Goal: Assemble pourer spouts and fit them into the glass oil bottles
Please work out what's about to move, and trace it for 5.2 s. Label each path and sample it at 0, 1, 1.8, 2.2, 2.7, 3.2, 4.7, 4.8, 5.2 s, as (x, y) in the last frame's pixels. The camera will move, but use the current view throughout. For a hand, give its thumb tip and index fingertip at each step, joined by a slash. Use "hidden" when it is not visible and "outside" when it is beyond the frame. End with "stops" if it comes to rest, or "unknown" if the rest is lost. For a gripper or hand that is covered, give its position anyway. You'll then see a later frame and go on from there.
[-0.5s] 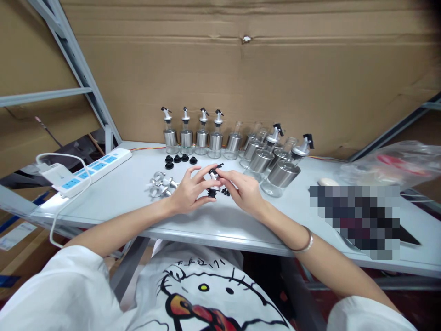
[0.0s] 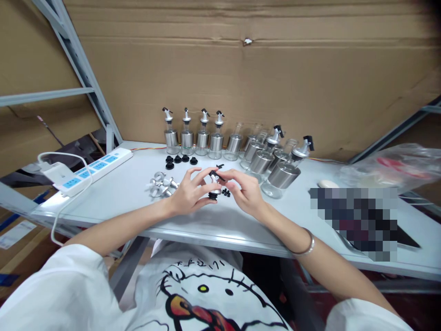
silver pourer spout with black lever: (214, 182) (214, 182) (216, 176) (231, 162) (245, 157) (243, 160) (235, 162) (235, 163) (236, 159)
glass oil bottle with steel sleeve: (252, 151) (252, 151) (252, 151) (252, 151) (253, 143) (257, 148) (216, 197) stops
left hand: (216, 201)/(220, 187) (216, 198)/(219, 185) (217, 193)/(220, 174) (224, 182)/(227, 150) (261, 138)/(258, 126) (260, 133)/(260, 125) (219, 181)/(219, 166) (217, 185)/(217, 167) (221, 219)/(226, 195)
right hand: (223, 185)/(214, 175) (216, 190)/(221, 189) (212, 186)/(221, 187) (226, 169)/(231, 168) (237, 165)/(244, 153) (235, 169)/(241, 155) (233, 180)/(231, 158) (234, 182)/(230, 161) (229, 187)/(244, 152)

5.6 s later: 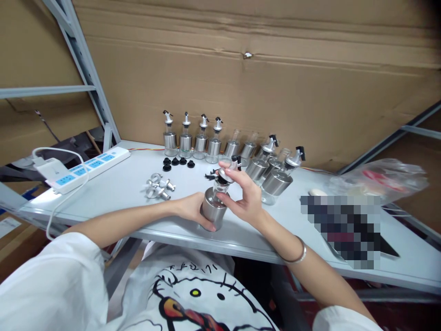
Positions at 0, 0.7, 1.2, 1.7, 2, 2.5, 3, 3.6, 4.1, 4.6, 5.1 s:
silver pourer spout with black lever: (225, 175) (228, 174) (230, 176) (229, 178) (239, 167) (256, 145) (249, 133) (257, 137) stops
glass oil bottle with steel sleeve: (214, 209) (215, 208) (215, 208) (214, 208) (219, 202) (239, 164) (240, 156) (247, 158) stops
left hand: (215, 232)/(220, 213) (216, 232)/(221, 213) (216, 230)/(220, 212) (216, 230)/(220, 212) (221, 222)/(225, 188) (239, 175)/(241, 160) (243, 156)/(241, 145) (251, 158)/(249, 150) (249, 158)/(249, 145) (191, 156)/(192, 156) (162, 178)/(168, 175)
right hand: (217, 194)/(224, 171) (220, 192)/(219, 174) (221, 191)/(215, 181) (222, 192)/(216, 185) (228, 182)/(225, 170) (246, 172)/(259, 152) (233, 171)/(238, 154) (221, 182)/(215, 169) (221, 182)/(211, 173) (205, 215)/(201, 210) (206, 216)/(201, 210)

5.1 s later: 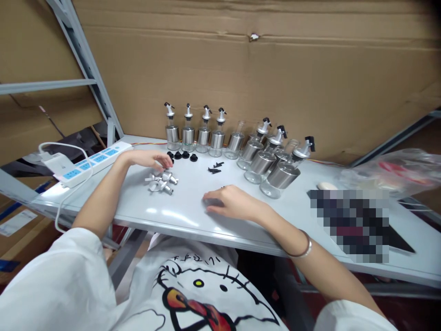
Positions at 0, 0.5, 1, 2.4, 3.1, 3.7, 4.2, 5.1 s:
silver spout body: (167, 175) (193, 168) (206, 190) (212, 190) (211, 189) (212, 189) (214, 191) (214, 195)
small black spout tip: hidden hidden hidden hidden (226, 189) (223, 187) (217, 184) hidden
left hand: (165, 172)/(171, 168) (195, 170)/(207, 160) (204, 193)/(211, 188) (214, 205)/(219, 195) (214, 205)/(219, 193) (215, 208)/(221, 197) (215, 210)/(221, 198) (214, 216)/(219, 204)
right hand: (209, 209)/(204, 203) (210, 206)/(205, 202) (213, 188)/(209, 190) (229, 177)/(225, 181) (228, 193)/(231, 192) (225, 190)/(227, 190) (217, 186)/(215, 185) (213, 187)/(220, 194)

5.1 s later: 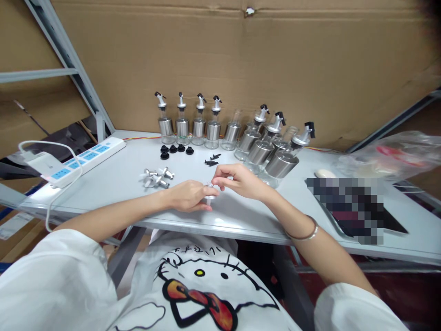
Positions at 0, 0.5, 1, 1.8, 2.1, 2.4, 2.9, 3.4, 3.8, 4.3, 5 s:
silver spout body: (210, 188) (210, 189) (206, 190) (208, 194) (206, 188) (206, 188) (209, 194) (210, 177) (210, 178) (230, 170) (222, 169)
black ribbed stopper: (165, 156) (165, 156) (165, 156) (165, 156) (165, 156) (165, 156) (165, 156) (165, 156) (165, 154) (202, 171) (206, 178)
left hand: (211, 209)/(216, 197) (211, 211)/(216, 199) (206, 207)/(214, 198) (209, 214)/(213, 203) (209, 203)/(213, 192) (208, 204)/(210, 193) (210, 208)/(213, 201) (167, 139)/(166, 136) (167, 155)/(167, 153) (201, 178)/(196, 172) (205, 187)/(205, 182)
right hand: (210, 180)/(217, 187) (209, 178)/(224, 192) (214, 181)/(208, 183) (216, 191)/(206, 190) (210, 173)/(202, 178) (211, 175)/(215, 184) (206, 182)/(220, 195) (213, 169)/(218, 186) (214, 171)/(218, 187) (231, 153)/(239, 174) (222, 158)/(227, 164)

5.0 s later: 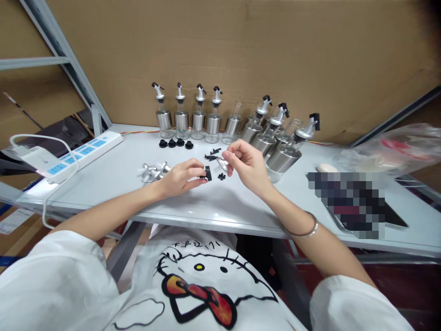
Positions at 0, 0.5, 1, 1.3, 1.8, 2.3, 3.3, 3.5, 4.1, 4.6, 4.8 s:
silver spout body: (223, 163) (218, 179) (219, 179) (219, 180) (218, 172) (219, 167) (212, 167) (213, 170) (208, 169) stops
left hand: (205, 182)/(205, 177) (204, 179)/(204, 169) (197, 169)/(200, 169) (197, 171)/(197, 171) (193, 172)/(193, 174) (193, 172)/(197, 176) (200, 175)/(198, 171) (201, 179)/(200, 173) (196, 175)/(199, 169) (199, 177)/(204, 175) (199, 177)/(202, 175)
right hand: (222, 151)/(228, 159) (208, 170)/(208, 174) (210, 167)/(211, 171) (210, 169)/(210, 173) (215, 159)/(219, 168) (220, 153)/(223, 161) (214, 165)/(215, 165) (214, 167)/(216, 167) (209, 176)/(211, 173) stops

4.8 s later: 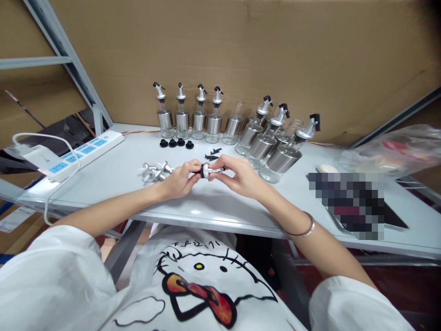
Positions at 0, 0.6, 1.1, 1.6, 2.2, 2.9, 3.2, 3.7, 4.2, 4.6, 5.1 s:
silver spout body: (207, 171) (207, 171) (209, 162) (210, 165) (208, 166) (208, 168) (207, 169) (206, 175) (205, 175) (203, 175) (209, 163)
left hand: (199, 176)/(202, 175) (201, 175)/(203, 171) (202, 170)/(203, 161) (205, 173)/(203, 164) (204, 172)/(200, 162) (205, 175)/(205, 163) (204, 175)/(198, 167) (202, 182)/(196, 173) (201, 184)/(196, 170) (199, 184)/(193, 171) (208, 182)/(201, 163)
right hand: (210, 176)/(212, 176) (207, 174)/(213, 175) (211, 164)/(212, 160) (208, 172)/(204, 162) (208, 173)/(204, 165) (208, 176)/(204, 167) (207, 178)/(205, 171) (208, 184)/(208, 177) (208, 185)/(206, 177) (202, 181)/(202, 177) (207, 173)/(207, 165)

